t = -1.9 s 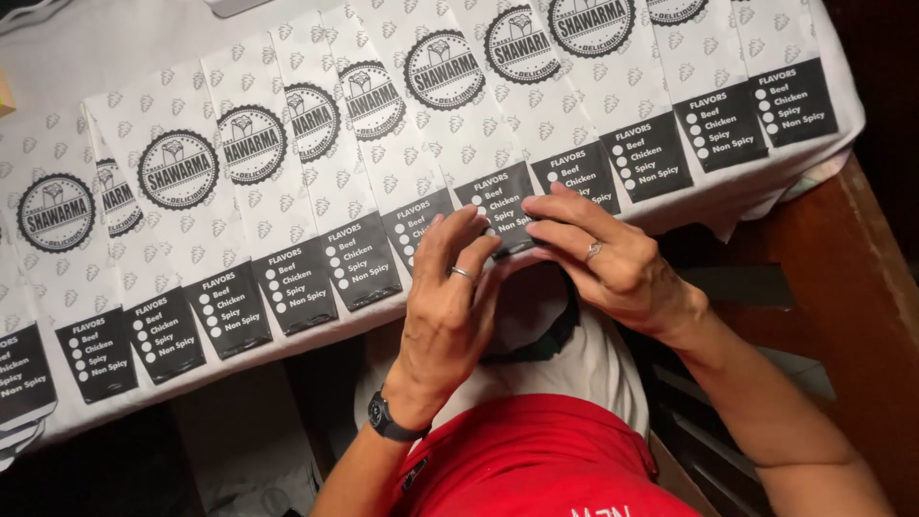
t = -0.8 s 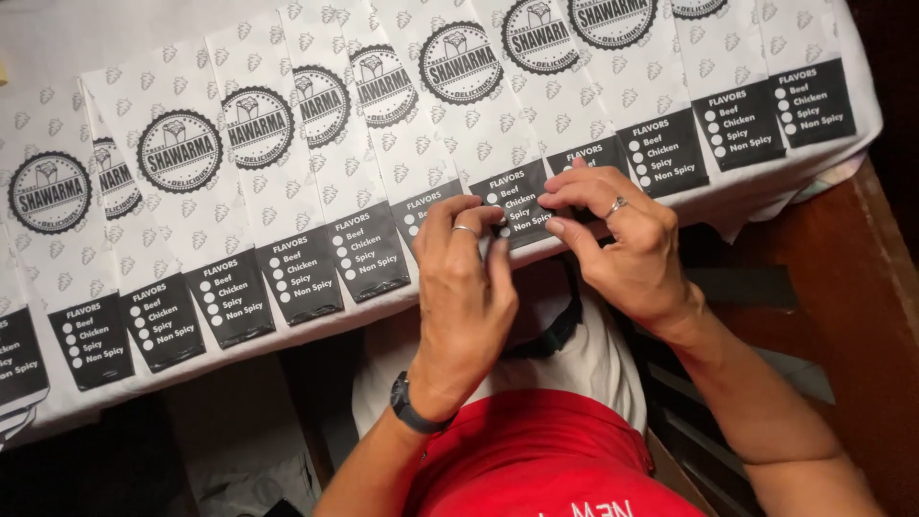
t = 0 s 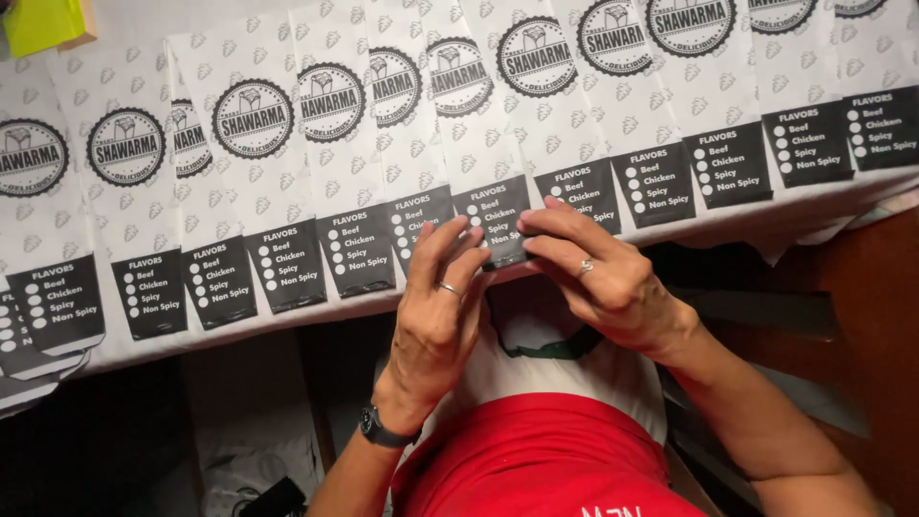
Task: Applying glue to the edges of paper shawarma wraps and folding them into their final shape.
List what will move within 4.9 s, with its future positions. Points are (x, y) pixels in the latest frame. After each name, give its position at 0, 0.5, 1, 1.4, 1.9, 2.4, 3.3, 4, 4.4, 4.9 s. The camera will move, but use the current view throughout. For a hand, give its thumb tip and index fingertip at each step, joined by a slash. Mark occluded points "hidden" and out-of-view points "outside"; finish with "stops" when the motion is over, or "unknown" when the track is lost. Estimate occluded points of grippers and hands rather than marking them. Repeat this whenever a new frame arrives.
left hand: (488, 270)/(487, 252) (488, 249)/(479, 260) (474, 261)/(472, 242) (485, 246)/(486, 233) (434, 280)/(423, 255) (425, 267)/(418, 276) (430, 252)/(408, 243) (366, 293)/(351, 273) (368, 291)/(363, 287) (362, 271)/(345, 278)
right hand: (528, 253)/(522, 244) (525, 234)/(539, 247) (524, 231)/(524, 220) (532, 233)/(523, 232) (458, 264)/(451, 251) (454, 251)/(463, 260) (456, 250)/(453, 242) (400, 276)/(376, 268) (403, 275)/(400, 278) (375, 259)/(385, 252)

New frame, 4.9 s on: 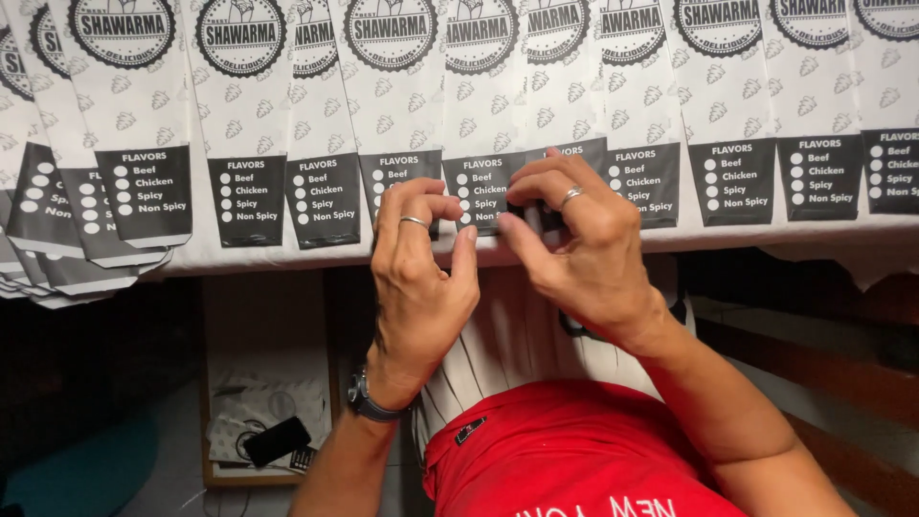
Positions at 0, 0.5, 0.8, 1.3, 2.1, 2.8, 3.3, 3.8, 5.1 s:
left hand: (468, 222)/(456, 225) (478, 216)/(446, 197) (444, 246)/(463, 226) (390, 247)/(389, 235) (381, 239)/(374, 222) (372, 235)/(365, 220) (314, 255)/(305, 237) (313, 253)/(310, 257) (202, 276)/(221, 256)
right hand: (495, 210)/(510, 204) (512, 219)/(510, 206) (530, 222)/(516, 199) (442, 247)/(435, 238) (433, 232)/(444, 240) (447, 221)/(436, 224) (339, 264)/(332, 244) (361, 245)/(358, 253) (364, 237)/(324, 225)

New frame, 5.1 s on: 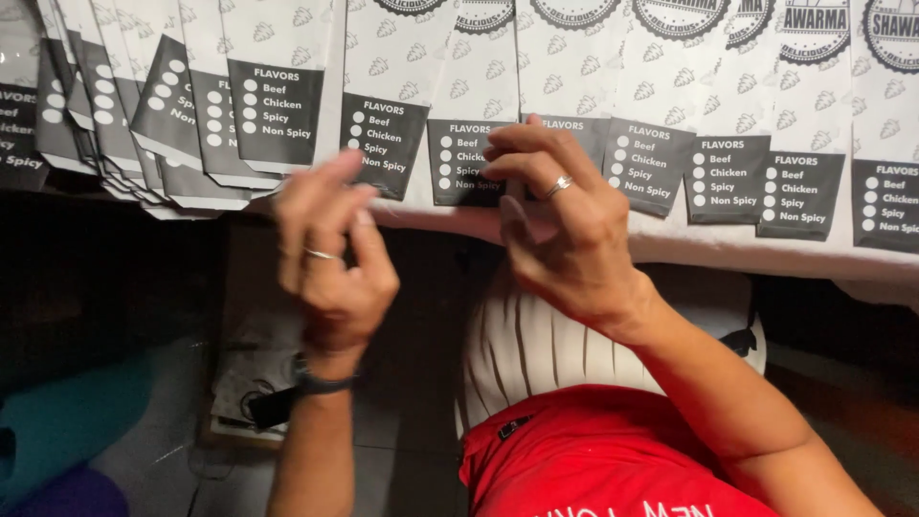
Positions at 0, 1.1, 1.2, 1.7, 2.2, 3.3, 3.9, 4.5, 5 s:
bunch of printed paper shawarma wraps: (808, 86) (808, 86) (808, 86) (808, 86) (808, 86) (766, 56) (780, 81) (761, 116) (761, 116)
left hand: (351, 208)/(370, 191) (360, 180)/(351, 187) (366, 178)/(339, 173) (361, 177)/(331, 164) (370, 170)/(339, 159) (499, 25)/outside (750, 87)/outside (820, 203)/(801, 118) (685, 305)/(658, 293)
right hand: (516, 197)/(489, 176) (422, 181)/(427, 196) (429, 182)/(426, 188) (400, 179)/(422, 172) (409, 185)/(429, 182) outside (909, 163)/outside outside (702, 296)/(716, 287)

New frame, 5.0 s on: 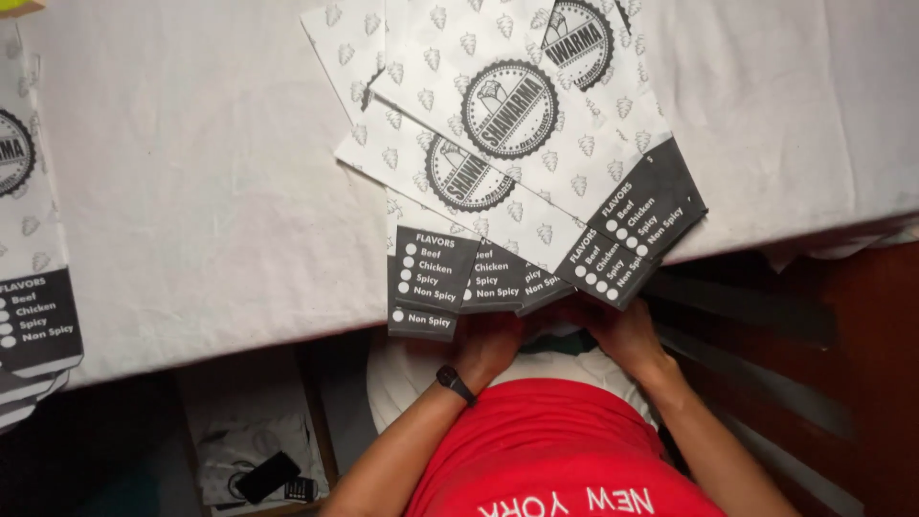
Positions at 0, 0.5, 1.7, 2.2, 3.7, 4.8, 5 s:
bunch of printed paper shawarma wraps: (520, 151) (520, 151) (487, 155) (476, 153) (501, 69) (549, 150) (548, 150)
left hand: (542, 319)/(523, 310) (525, 382)/(527, 366) (461, 182)/(356, 130) (479, 178)/(374, 127) (438, 134)/(409, 123) (459, 207)/(355, 102) (465, 208)/(369, 105)
right hand: (559, 304)/(575, 288) (638, 360)/(631, 337) (571, 157)/(628, 88) (502, 187)/(546, 71) (653, 128)/(634, 106) (732, 211)/(870, 71) (753, 188)/(870, 66)

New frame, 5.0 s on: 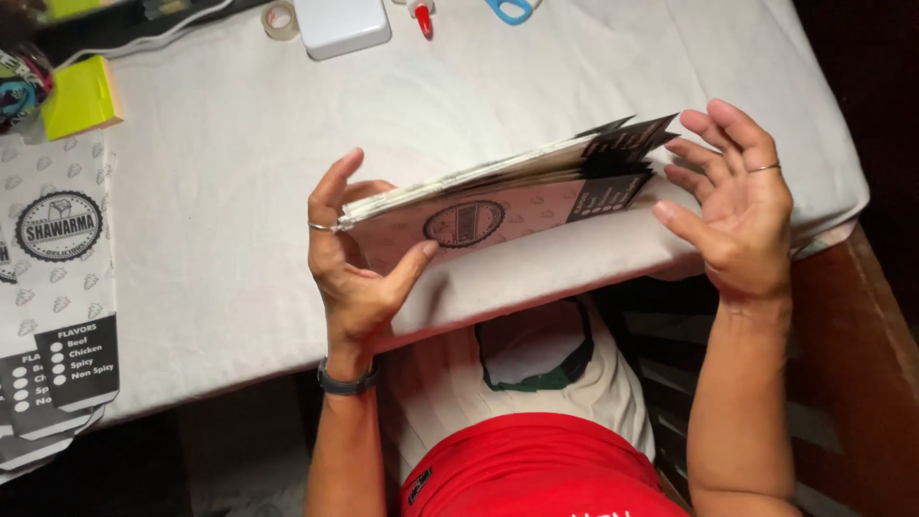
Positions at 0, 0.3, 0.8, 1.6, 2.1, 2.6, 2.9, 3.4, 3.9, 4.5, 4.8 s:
bunch of printed paper shawarma wraps: (503, 190) (509, 201) (514, 208) (512, 192) (511, 197) (509, 205) (509, 205) (512, 211) stops
left hand: (433, 235)/(353, 160) (431, 243)/(354, 168) (435, 239)/(362, 172) (444, 237)/(357, 156) (443, 242)/(367, 168) (442, 239)/(364, 168) (437, 244)/(366, 174) (435, 243)/(377, 176) stops
right hand: (661, 202)/(717, 106) (664, 174)/(679, 146) (689, 152)/(737, 114) (674, 184)/(677, 173) (668, 160)/(678, 136) (685, 191)/(676, 183) (679, 184)/(664, 162) (672, 176)/(682, 165) (656, 176)/(660, 163) (670, 175)/(672, 163) (658, 157)/(661, 144)

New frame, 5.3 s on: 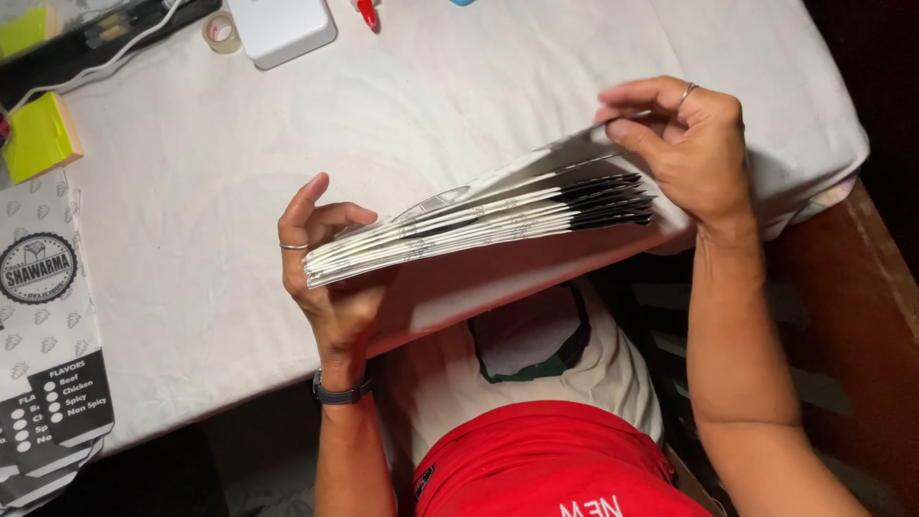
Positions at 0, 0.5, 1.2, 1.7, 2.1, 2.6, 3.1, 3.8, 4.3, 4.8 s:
bunch of printed paper shawarma wraps: (477, 215) (479, 222) (479, 219) (478, 198) (480, 206) (480, 223) (549, 279) (554, 387) outside (669, 438)
left hand: (405, 239)/(321, 182) (405, 241)/(326, 181) (402, 237)/(330, 179) (396, 250)/(328, 195) (401, 250)/(330, 194) (399, 240)/(338, 196) (422, 307)/(363, 220) (777, 474)/(742, 491) outside (630, 433)/(610, 441)
right hand: (609, 126)/(608, 96) (651, 198)/(655, 184) (656, 223)/(653, 136) (610, 225)/(670, 110) (617, 233)/(664, 122) (615, 201)/(625, 179) (725, 270)/(800, 193) (763, 485)/outside outside/(808, 516) (721, 450)/(700, 375)

